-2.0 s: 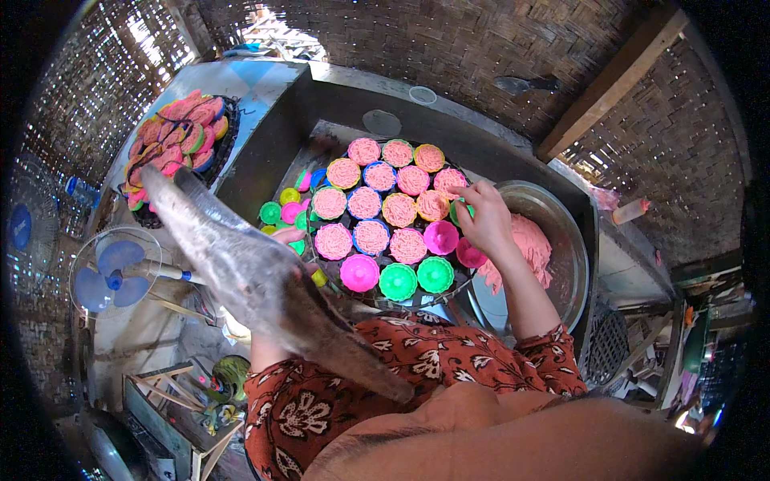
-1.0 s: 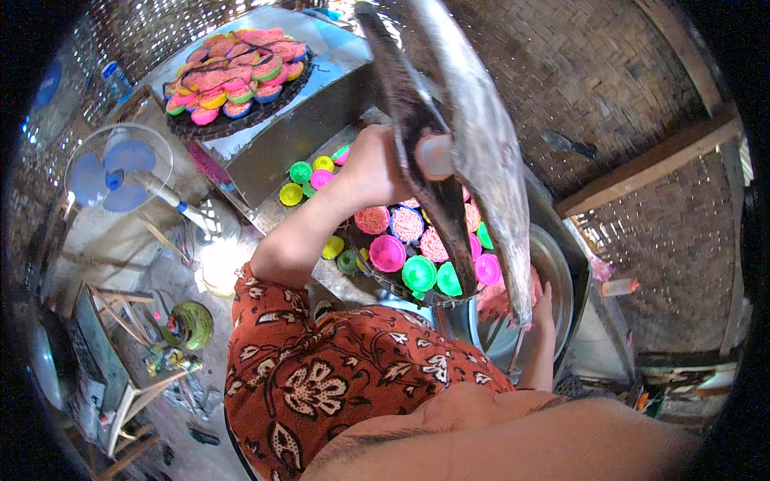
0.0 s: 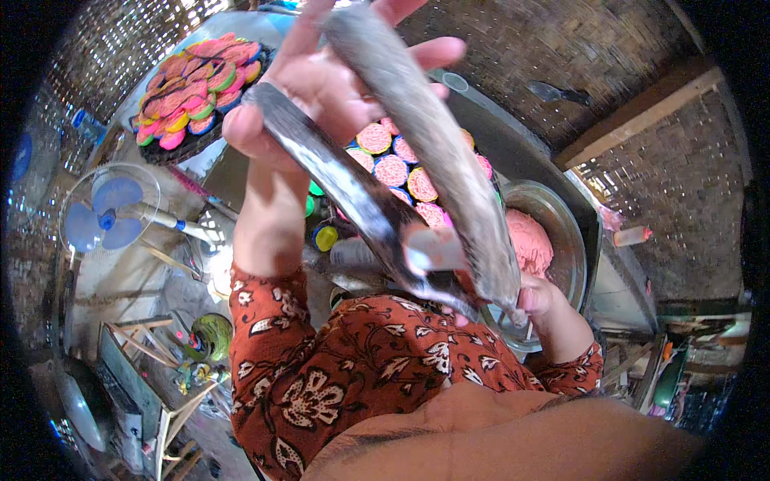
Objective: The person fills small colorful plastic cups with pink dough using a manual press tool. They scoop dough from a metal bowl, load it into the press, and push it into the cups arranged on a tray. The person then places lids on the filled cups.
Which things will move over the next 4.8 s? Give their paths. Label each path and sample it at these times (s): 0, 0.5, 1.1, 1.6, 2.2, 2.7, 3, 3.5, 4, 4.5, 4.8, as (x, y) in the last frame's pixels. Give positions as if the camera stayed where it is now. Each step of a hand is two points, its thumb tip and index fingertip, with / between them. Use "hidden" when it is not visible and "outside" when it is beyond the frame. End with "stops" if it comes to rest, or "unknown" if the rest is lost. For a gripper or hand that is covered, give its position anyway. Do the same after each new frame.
wooden press handle with white plunger: (464, 210) (469, 186) (426, 192) (417, 203) (433, 208) (493, 212) (476, 225) (464, 221) (458, 224) (440, 234) (451, 220)
dark press handle with metal barrel: (391, 234) (422, 216) (393, 215) (379, 219) (394, 220) (458, 224) (445, 236) (437, 232) (433, 233) (414, 241) (423, 222)
left hand: (217, 182)/outside (303, 67)/(382, 53) (272, 88)/(322, 81) (268, 96)/(315, 93) (277, 75)/(338, 55) (344, 57)/(420, 62) (360, 98)/(404, 104) (354, 97)/(387, 110) (349, 94)/(377, 116) (327, 93)/(363, 111) (330, 83)/(398, 83)
right hand: (531, 299)/(450, 288) (539, 226)/(473, 252) (494, 233)/(462, 243) (479, 248)/(455, 252) (499, 264)/(462, 273) (549, 257)/(500, 269) (531, 258)/(504, 290) (520, 257)/(508, 281) (507, 267)/(505, 285) (483, 281)/(483, 293) (487, 277)/(470, 270)

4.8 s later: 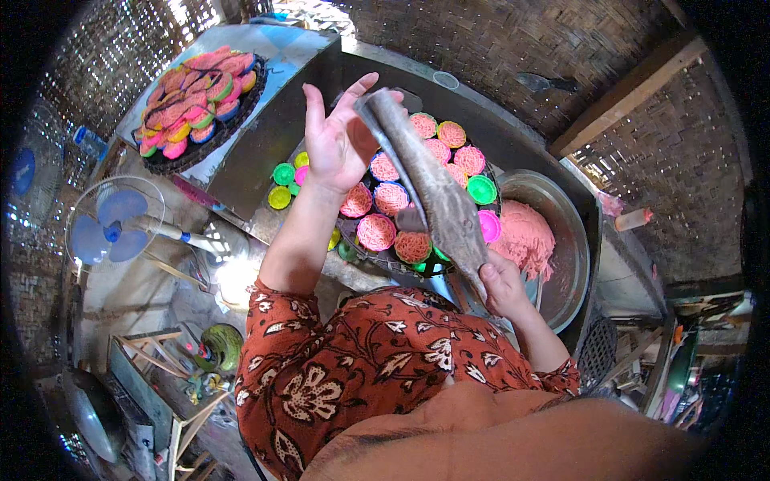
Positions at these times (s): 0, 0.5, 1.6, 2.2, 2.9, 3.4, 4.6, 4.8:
wooden press handle with white plunger: (445, 210) (583, 204) (507, 200) (318, 181) (263, 207) (347, 288) (445, 268) (434, 258)
dark press handle with metal barrel: (417, 214) (549, 215) (407, 197) (211, 242) (194, 278) (191, 337) (482, 227) (479, 207)
dough spatula with pale handle: (538, 291) (538, 291) (538, 291) (498, 264) (474, 262) (508, 280) (596, 321) (607, 316)
left hand: (317, 84)/(381, 79) (519, 204)/(515, 198) (424, 196)/(435, 182) (193, 252)/(212, 221) (176, 298)/(190, 265) (248, 338)/(234, 296) (506, 235)/(503, 205) (494, 218)/(500, 188)
right hand: (485, 264)/(468, 259) (568, 235)/(585, 195) (532, 244)/(555, 221) (502, 274)/(499, 265) (478, 276)/(477, 263) (513, 291)/(508, 290) (563, 277)/(569, 281) (593, 293)/(606, 291)

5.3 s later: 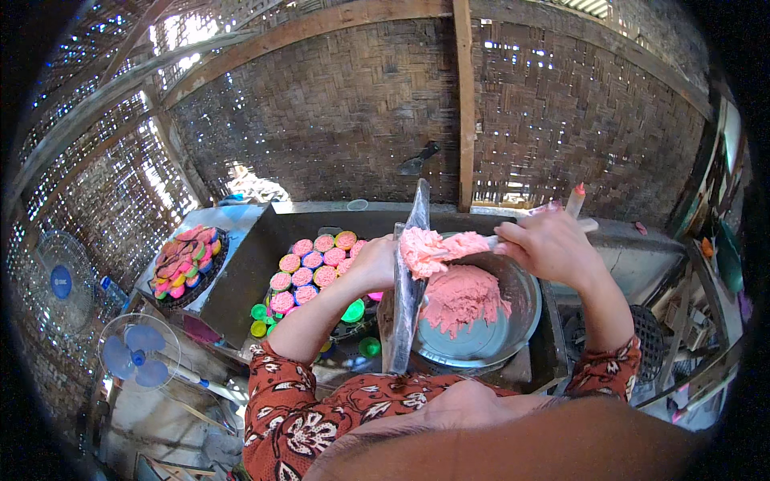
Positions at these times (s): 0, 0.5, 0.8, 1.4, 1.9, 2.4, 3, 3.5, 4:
wooden press handle with white plunger: (387, 315) (388, 313) (405, 298) (432, 279) (442, 289) (424, 293) (367, 286) (395, 248) (331, 238)
dark press handle with metal barrel: (409, 271) (404, 270) (392, 228) (436, 229) (431, 230) (411, 229) (291, 229) (305, 272) (328, 278)
dough spatula with pale handle: (503, 242) (483, 250) (539, 217) (486, 225) (488, 228) (485, 251) (474, 321) hidden hidden
left hand: (421, 273)/(416, 248) (424, 270)/(417, 252) (411, 248)/(405, 225) (428, 224)/(426, 209) (436, 232)/(437, 222) (425, 237)/(427, 223) (316, 245)/(319, 234) (322, 286)/(330, 257) (337, 294)/(332, 276)
right hand: (502, 252)/(513, 239) (456, 266)/(450, 253) (540, 232)/(546, 222) (491, 241)/(499, 231) (490, 237)/(497, 231) (487, 262)/(494, 259) (456, 299)/(463, 280) (397, 273)/(406, 231) (346, 311)/(323, 257)

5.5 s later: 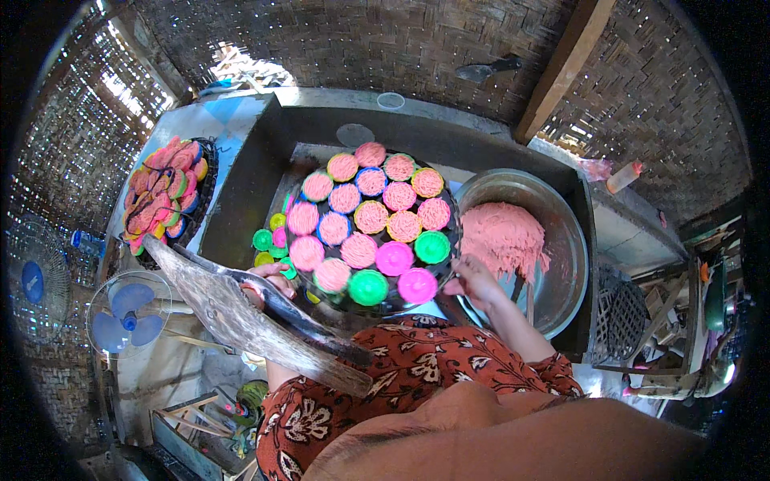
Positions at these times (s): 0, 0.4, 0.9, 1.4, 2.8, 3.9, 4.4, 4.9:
wooden press handle with white plunger: (247, 322) (240, 324) (248, 332) (256, 325) (405, 213) (402, 227) (404, 201) (237, 292)
dark press handle with metal barrel: (267, 301) (265, 299) (271, 309) (279, 303) (386, 245) (379, 241) (367, 204) (274, 298)
left hand: (253, 298)/(283, 267) (254, 301)/(280, 269) (261, 296)/(285, 274) (275, 287)/(292, 272) (250, 176)/(285, 146) (266, 169)/(299, 158) (392, 228)/(383, 206) (266, 267)/(261, 245)
right hand: (451, 260)/(451, 265) (465, 252)/(468, 261) (450, 237)/(456, 249) (451, 239)/(456, 250) (466, 203)/(460, 243) (465, 232)/(461, 250) (455, 259)/(426, 241) (394, 283)/(389, 230)

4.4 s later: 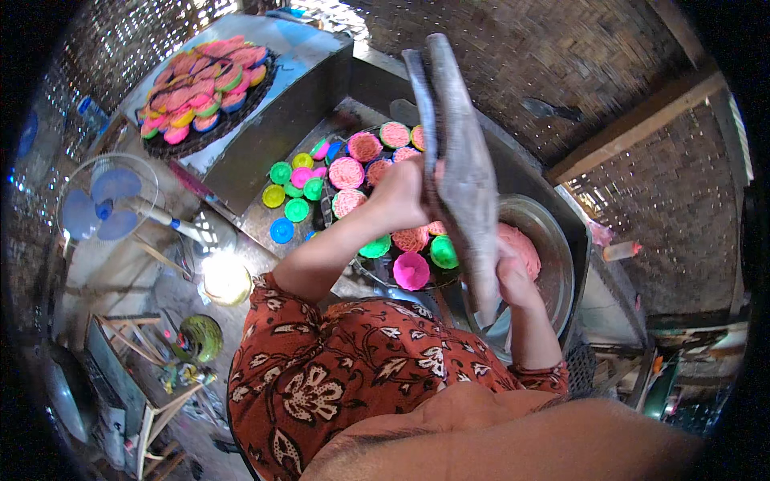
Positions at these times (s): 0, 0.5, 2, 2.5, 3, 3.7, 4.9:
wooden press handle with white plunger: (467, 186) (262, 205) (289, 206) (433, 181) (421, 211) (411, 201) (418, 197)
dark press handle with metal barrel: (430, 174) (300, 228) hidden (401, 187) (395, 224) (386, 212) (380, 185)
left hand: (445, 206)/(442, 183) (307, 192)/(308, 168) (314, 194)/(316, 167) (342, 109)/(381, 94) (297, 99)/(344, 97) (302, 81)/(336, 97) (354, 227)/(341, 191)
right hand: (499, 254)/(466, 231) (411, 260)/(424, 209) (415, 255)/(419, 205) (474, 224)/(429, 248) (469, 231)/(450, 263) (462, 228)/(451, 256) (454, 252)/(434, 259)

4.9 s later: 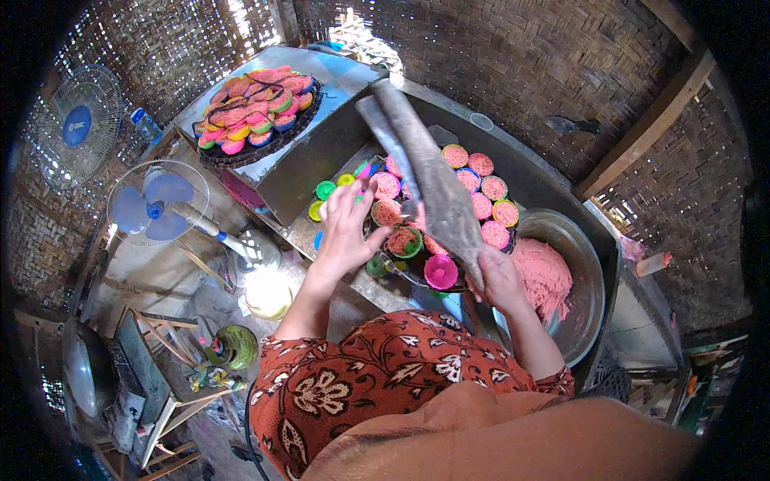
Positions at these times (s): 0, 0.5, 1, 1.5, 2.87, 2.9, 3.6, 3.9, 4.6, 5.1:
wooden press handle with white plunger: (445, 202) (293, 234) (272, 246) (290, 234) (606, 314) (617, 315) (518, 194) (439, 190) (403, 194) (520, 213)
dark press handle with metal barrel: (411, 192) hidden hidden hidden (535, 260) (530, 252) (407, 142) (329, 131) (295, 134) (458, 146)
dough spatula with pale handle: hidden (557, 323) (557, 323) (557, 323) (557, 323) (557, 323) (536, 324) (549, 325) (546, 325) (558, 343)
green plastic cup: (404, 242) (404, 241) (550, 234) (423, 236) (412, 247) stops
left hand: (391, 232)/(379, 200) (304, 223)/(304, 201) (268, 217)/(282, 203) (282, 212)/(307, 194) (485, 252)/(493, 238) (478, 251)/(486, 235) (416, 128)/(444, 119) (322, 136)/(353, 113) (286, 139)/(318, 119) (486, 174)/(487, 145)
right hand: (478, 250)/(462, 260) (416, 262)/(419, 256) (552, 253)/(549, 255) (442, 258)/(444, 253) (560, 312)/(600, 278) (579, 315)/(622, 279) (530, 303)/(550, 296) (536, 339)/(538, 339) (542, 338)/(540, 329) (566, 360)/(565, 354)

